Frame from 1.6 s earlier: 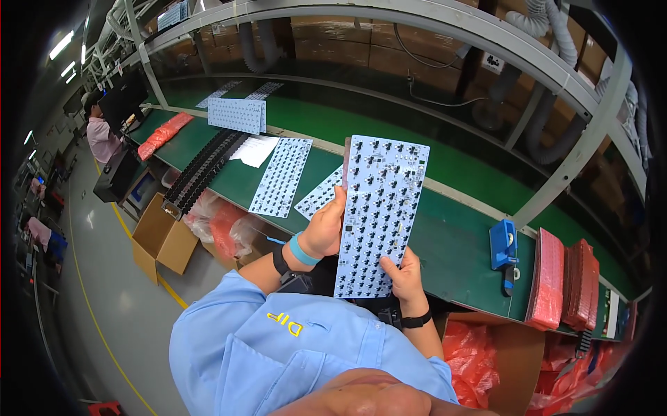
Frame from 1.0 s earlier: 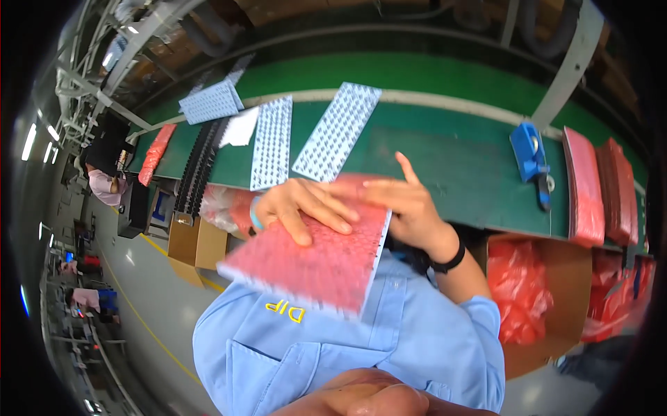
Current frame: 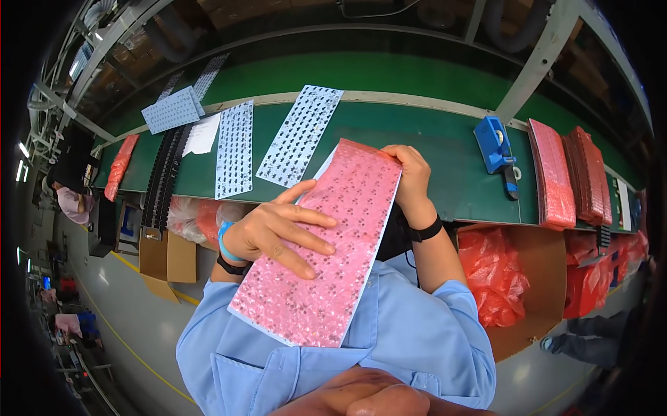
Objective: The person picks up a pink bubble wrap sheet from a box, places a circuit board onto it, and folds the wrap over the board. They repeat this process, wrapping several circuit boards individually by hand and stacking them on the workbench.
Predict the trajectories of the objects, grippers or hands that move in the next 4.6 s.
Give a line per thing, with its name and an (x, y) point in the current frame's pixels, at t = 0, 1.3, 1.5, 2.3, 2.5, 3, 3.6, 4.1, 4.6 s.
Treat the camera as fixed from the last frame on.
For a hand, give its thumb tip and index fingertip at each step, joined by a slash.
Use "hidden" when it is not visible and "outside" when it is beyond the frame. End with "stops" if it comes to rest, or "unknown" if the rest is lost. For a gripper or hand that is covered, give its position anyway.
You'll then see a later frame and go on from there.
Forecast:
light blue circuit board: (321, 244) (320, 142) (350, 144) (357, 161) (357, 161) (369, 177) (468, 108) (422, 94) (394, 150)
pink bubble wrap sheet: (323, 241) (350, 238) (354, 246) (329, 236) (328, 235) (373, 113) (368, 213) (387, 179) (390, 172)
left hand: (291, 265)/(308, 279) (284, 152)/(274, 130) (315, 141)/(317, 118) (312, 141)/(329, 125) (311, 136)/(328, 125) (342, 150)/(357, 142) (369, 229)/(374, 222) (377, 231)/(382, 232) unknown
right hand: (385, 158)/(385, 155) (363, 200)/(364, 162) (372, 188)/(369, 168) (386, 191)/(381, 181) (386, 194)/(381, 182) (393, 157)/(391, 91) (536, 34)/(517, 10) (450, 105)/(436, 95) (395, 205)/(393, 189)

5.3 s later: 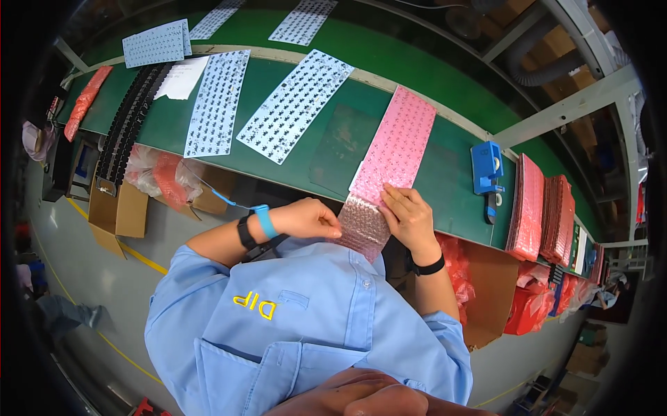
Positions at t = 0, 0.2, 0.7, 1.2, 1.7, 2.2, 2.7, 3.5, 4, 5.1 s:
pink bubble wrap sheet: (388, 166) (390, 165) (394, 153) (398, 164) (390, 169) (369, 219) (368, 223) (364, 227) (368, 150) (393, 127)
light blue circuit board: (302, 20) (302, 20) (330, 19) (424, 58) (466, 126) (392, 146) (394, 151) (412, 140) (472, 151) (385, 182)
left hand: (337, 237)/(338, 231) (333, 137)/(326, 134) (329, 50)/(303, 29) (356, 101)/(345, 51) (359, 196)/(357, 161) (357, 194)/(356, 165) (358, 196)/(355, 169) (357, 198)/(356, 170) (359, 156)/(355, 156) (395, 163)/(400, 149)
right hand: (384, 208)/(386, 195) (383, 209)/(385, 195) (376, 216)/(382, 199) (468, 176)/(450, 156) (474, 166)/(480, 146) (420, 192)/(402, 171) (414, 107)/(425, 96) (449, 97)/(451, 81) (547, 180)/(566, 159) (396, 173)/(403, 147)

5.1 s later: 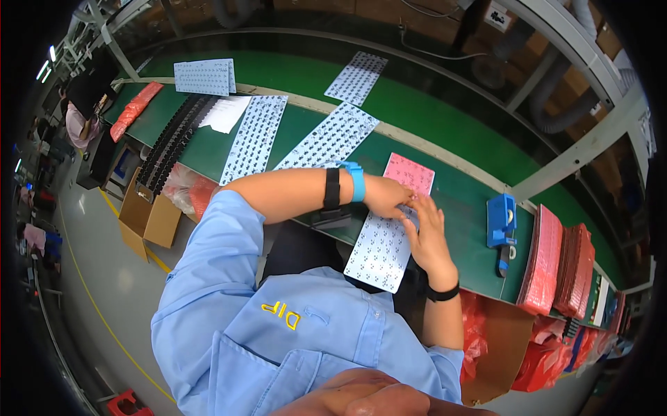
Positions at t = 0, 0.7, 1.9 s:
light blue circuit board: (356, 78) (367, 80) (151, 147)
left hand: (408, 214)/(414, 200) (379, 110)/(352, 82) (162, 180)/(142, 184)
right hand: (405, 223)/(414, 199) (397, 246)/(409, 208) (396, 243)/(408, 209)

